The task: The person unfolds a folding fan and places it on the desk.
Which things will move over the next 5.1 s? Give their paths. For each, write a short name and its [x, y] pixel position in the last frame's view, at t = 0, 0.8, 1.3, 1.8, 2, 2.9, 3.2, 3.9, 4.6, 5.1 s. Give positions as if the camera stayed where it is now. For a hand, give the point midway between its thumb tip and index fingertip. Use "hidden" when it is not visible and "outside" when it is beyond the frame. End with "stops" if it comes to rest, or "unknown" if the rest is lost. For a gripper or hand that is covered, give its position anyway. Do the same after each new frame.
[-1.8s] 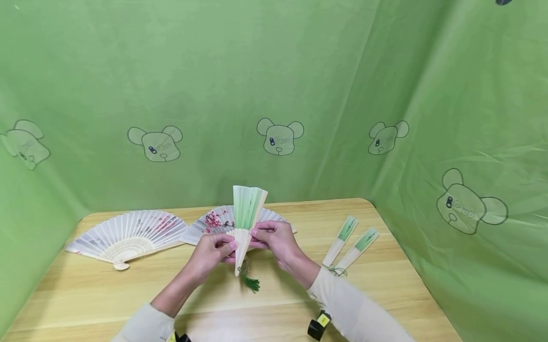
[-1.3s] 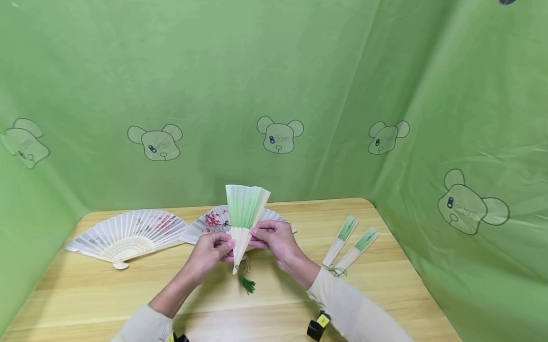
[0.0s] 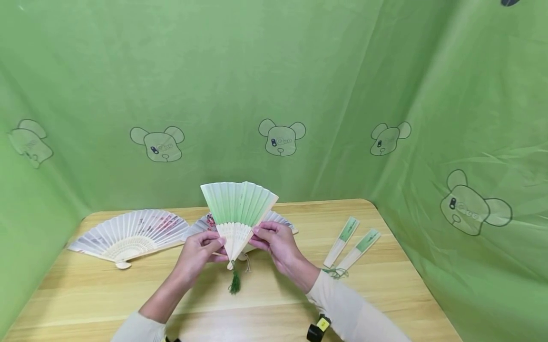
green folding fan with tassel: [235, 219] [232, 217] [227, 215] [222, 213] [220, 212] [212, 210] [209, 209] [204, 206] [203, 204] [198, 204]
left hand: [240, 239] [234, 239] [229, 240] [223, 238] [221, 238] [211, 236] [207, 236] [202, 234] [200, 232] [195, 234]
right hand: [267, 228] [267, 228] [265, 228] [264, 229] [265, 229] [261, 230] [259, 231] [257, 231] stops

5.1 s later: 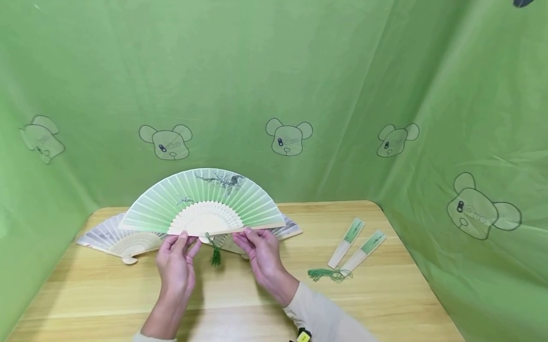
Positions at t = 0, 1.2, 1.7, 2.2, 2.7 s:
green folding fan with tassel: [205, 202] [162, 227] [146, 239] [137, 247] [125, 260]
left hand: [201, 231] [158, 257] [140, 271] [129, 284] [114, 296]
right hand: [260, 229] [226, 236] [216, 240] stops

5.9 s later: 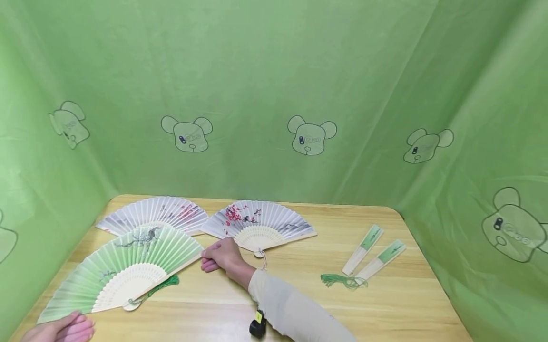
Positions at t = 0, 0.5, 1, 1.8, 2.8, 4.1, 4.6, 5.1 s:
right hand: [217, 253] [217, 253] [221, 251] [242, 241] [281, 233] [335, 230] [351, 230] [369, 230]

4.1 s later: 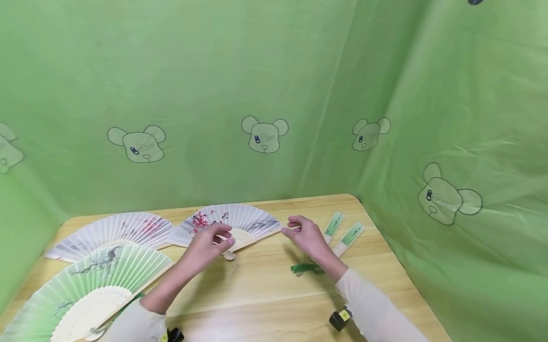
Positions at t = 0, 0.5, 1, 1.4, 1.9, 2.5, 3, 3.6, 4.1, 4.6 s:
left hand: [247, 233] [272, 232] [292, 233] [310, 235] [321, 239] [330, 243] [332, 248] [329, 252] [330, 253] [326, 252]
right hand: [299, 222] [315, 220] [331, 218] [344, 217] stops

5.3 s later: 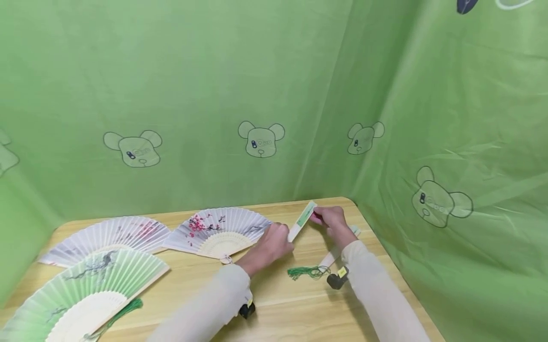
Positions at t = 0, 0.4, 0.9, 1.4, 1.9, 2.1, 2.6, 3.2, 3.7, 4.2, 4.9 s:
green folding fan without tassel: [298, 225] [281, 220] [263, 220] [245, 227] [230, 236] [229, 236] [227, 236] [227, 233] [225, 229] [224, 227] [220, 220]
left hand: [299, 242] [286, 239] [269, 237] [252, 242] [239, 244] [237, 245] [236, 247] [232, 245] [230, 242] [227, 243] [220, 241]
right hand: [327, 209] [308, 207] [286, 211] [263, 224] [250, 231] [248, 232] [246, 233] [249, 233] [253, 232] [256, 232] [262, 230]

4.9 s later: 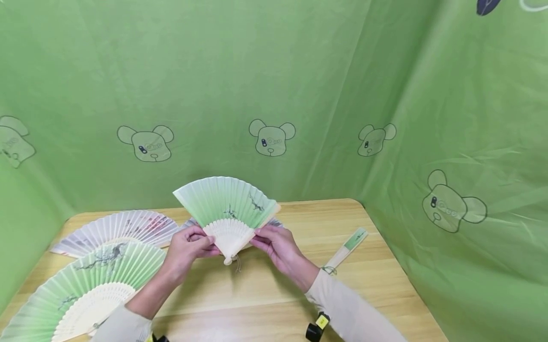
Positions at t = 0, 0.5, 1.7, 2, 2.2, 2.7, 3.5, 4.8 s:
green folding fan without tassel: [229, 217] [224, 212] [219, 205] [221, 207] [220, 211] [220, 231] [215, 254] [216, 271]
left hand: [228, 238] [220, 237] [212, 238] [213, 241] [213, 243] [213, 262] [210, 287] [210, 306]
right hand: [269, 229] [271, 228] [275, 231] [278, 233] [279, 234] [281, 247] [276, 269] [279, 289]

